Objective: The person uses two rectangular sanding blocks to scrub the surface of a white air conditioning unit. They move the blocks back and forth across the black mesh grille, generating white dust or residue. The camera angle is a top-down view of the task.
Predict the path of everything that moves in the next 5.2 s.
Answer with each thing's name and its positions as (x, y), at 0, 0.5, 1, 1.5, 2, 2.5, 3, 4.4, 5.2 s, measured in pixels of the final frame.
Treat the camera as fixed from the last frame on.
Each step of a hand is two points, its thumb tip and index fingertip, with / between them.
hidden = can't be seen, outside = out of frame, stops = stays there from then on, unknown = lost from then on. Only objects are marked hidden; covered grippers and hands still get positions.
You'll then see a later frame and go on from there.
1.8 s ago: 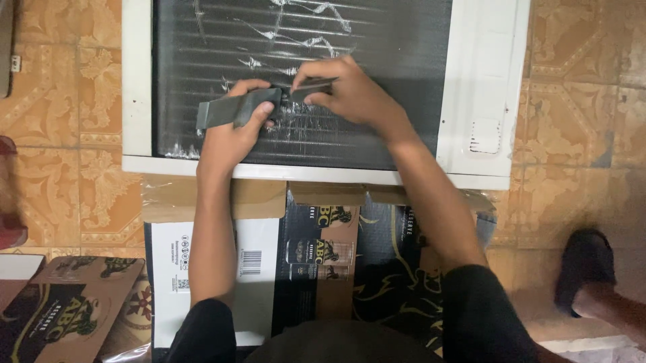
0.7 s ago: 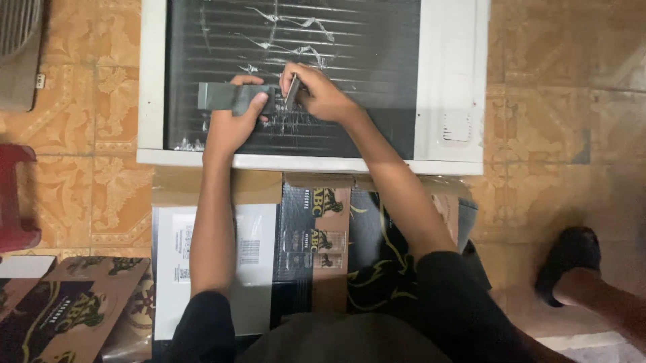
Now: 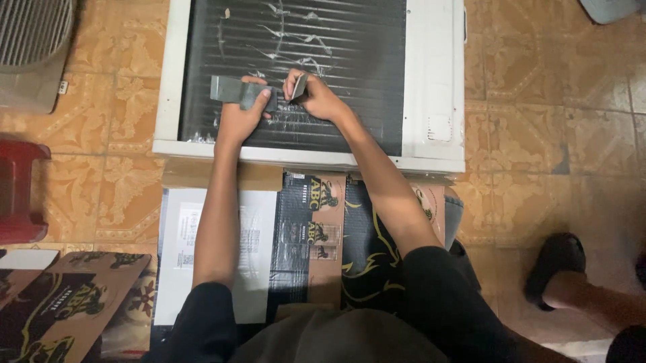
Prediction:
dark gray bent metal plate: (242, 93) (245, 89) (245, 87) (247, 86) (264, 87) (263, 89) (266, 96) (272, 97) (263, 93)
shiny gray bent metal plate: (299, 88) (302, 83) (293, 90) (324, 68) (344, 39) (335, 46) (332, 50) stops
left hand: (266, 92)/(265, 86) (268, 90)/(267, 82) (270, 90)/(269, 82) (270, 87)/(269, 76) (280, 82)/(282, 75) (280, 84)/(283, 75) (283, 86)/(286, 81) (282, 86)/(289, 84) (277, 84)/(284, 81)
right hand: (290, 101)/(290, 96) (302, 96)/(295, 90) (298, 95)/(289, 95) (298, 85)/(307, 77) (317, 55)/(321, 52) (313, 62)/(327, 59) (312, 65)/(319, 64) stops

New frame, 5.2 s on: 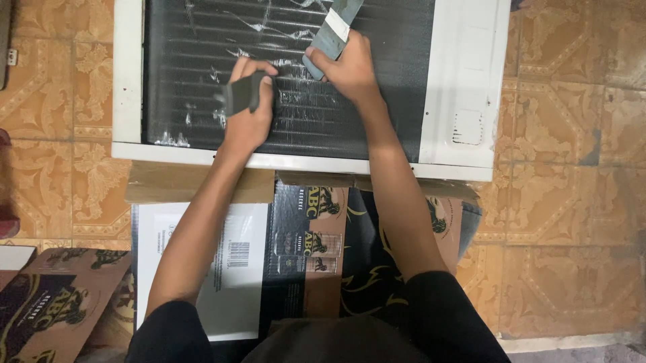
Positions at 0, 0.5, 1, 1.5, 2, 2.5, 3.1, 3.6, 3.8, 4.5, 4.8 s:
dark gray bent metal plate: (247, 93) (254, 96) (219, 90) outside (207, 23) (227, 26) (235, 30) (208, 16) (198, 6) (209, 8) (212, 7)
shiny gray bent metal plate: (334, 31) (333, 30) (338, 25) (344, 25) (344, 19) (343, 20) (337, 19) (330, 9) outside outside outside
left hand: (265, 81)/(275, 75) (273, 84)/(283, 80) (240, 65)/(240, 55) outside/(245, 5) (239, 22)/(241, 10) (250, 19)/(254, 9) (255, 26)/(261, 14) (228, 6)/outside outside (232, 5)/outside (236, 5)/outside
right hand: (310, 52)/(319, 49) (311, 52)/(320, 50) (313, 45)/(326, 46) (319, 43)/(323, 17) (324, 41)/(324, 20) (319, 42)/(322, 21) (316, 41)/(317, 21) (299, 35)/(302, 16) (270, 20)/outside (273, 27)/(283, 2) (273, 26)/outside

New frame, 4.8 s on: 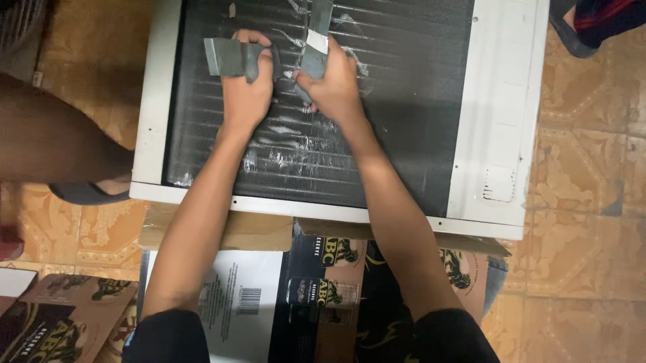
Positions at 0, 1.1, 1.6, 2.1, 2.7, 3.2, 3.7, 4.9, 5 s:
right hand: (299, 74)/(312, 40) (300, 74)/(314, 41) (305, 73)/(312, 47) (303, 71)/(317, 52) (306, 72)/(317, 40) (309, 71)/(319, 50) (307, 73)/(320, 40) (306, 70)/(317, 51) (301, 68)/(316, 55)

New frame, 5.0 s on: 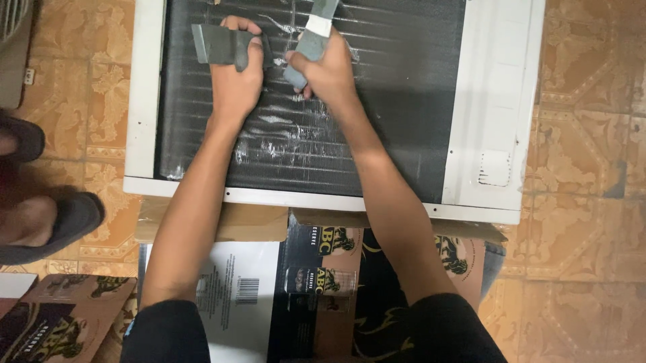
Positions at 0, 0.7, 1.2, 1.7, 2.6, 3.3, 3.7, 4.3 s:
right hand: (289, 54)/(304, 40) (300, 58)/(310, 27) (304, 52)/(316, 31) (301, 58)/(308, 34) (303, 57)/(313, 23) (296, 46)/(309, 31) (302, 55)/(311, 21) (307, 47)/(323, 17)

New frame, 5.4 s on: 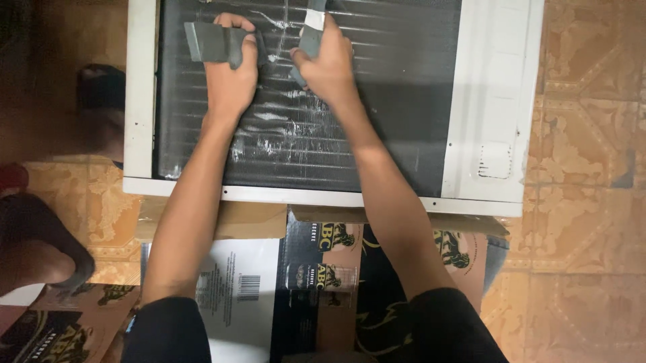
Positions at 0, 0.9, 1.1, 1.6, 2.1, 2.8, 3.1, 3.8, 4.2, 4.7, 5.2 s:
right hand: (300, 50)/(310, 30) (301, 53)/(308, 30) (299, 54)/(308, 26) (298, 46)/(314, 26) (300, 51)/(313, 17) (300, 53)/(314, 16) (300, 55)/(307, 24) (296, 46)/(313, 21) (302, 54)/(320, 16) (298, 54)/(314, 15) (303, 53)/(316, 20)

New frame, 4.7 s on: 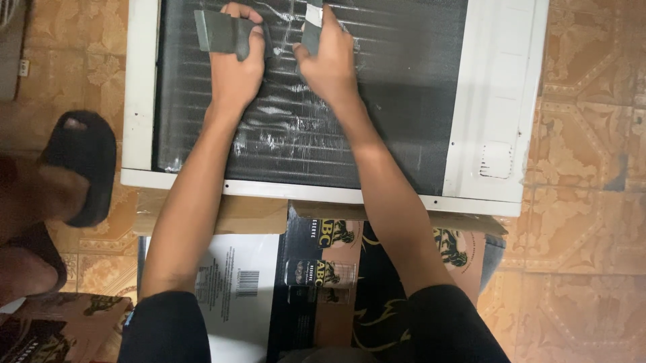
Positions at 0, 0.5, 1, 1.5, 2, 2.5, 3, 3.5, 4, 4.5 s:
shiny gray bent metal plate: (312, 25) (317, 26) (314, 26) (325, 25) (316, 25) (318, 25) (334, 22) (320, 26) stops
right hand: (302, 47)/(319, 7) (307, 46)/(320, 13) (306, 46)/(321, 7) (312, 39)/(323, 14) (307, 48)/(322, 7) (309, 49)/(319, 16) (311, 39)/(323, 23) (309, 50)/(328, 9) (307, 51)/(318, 18) (310, 48)/(327, 10)

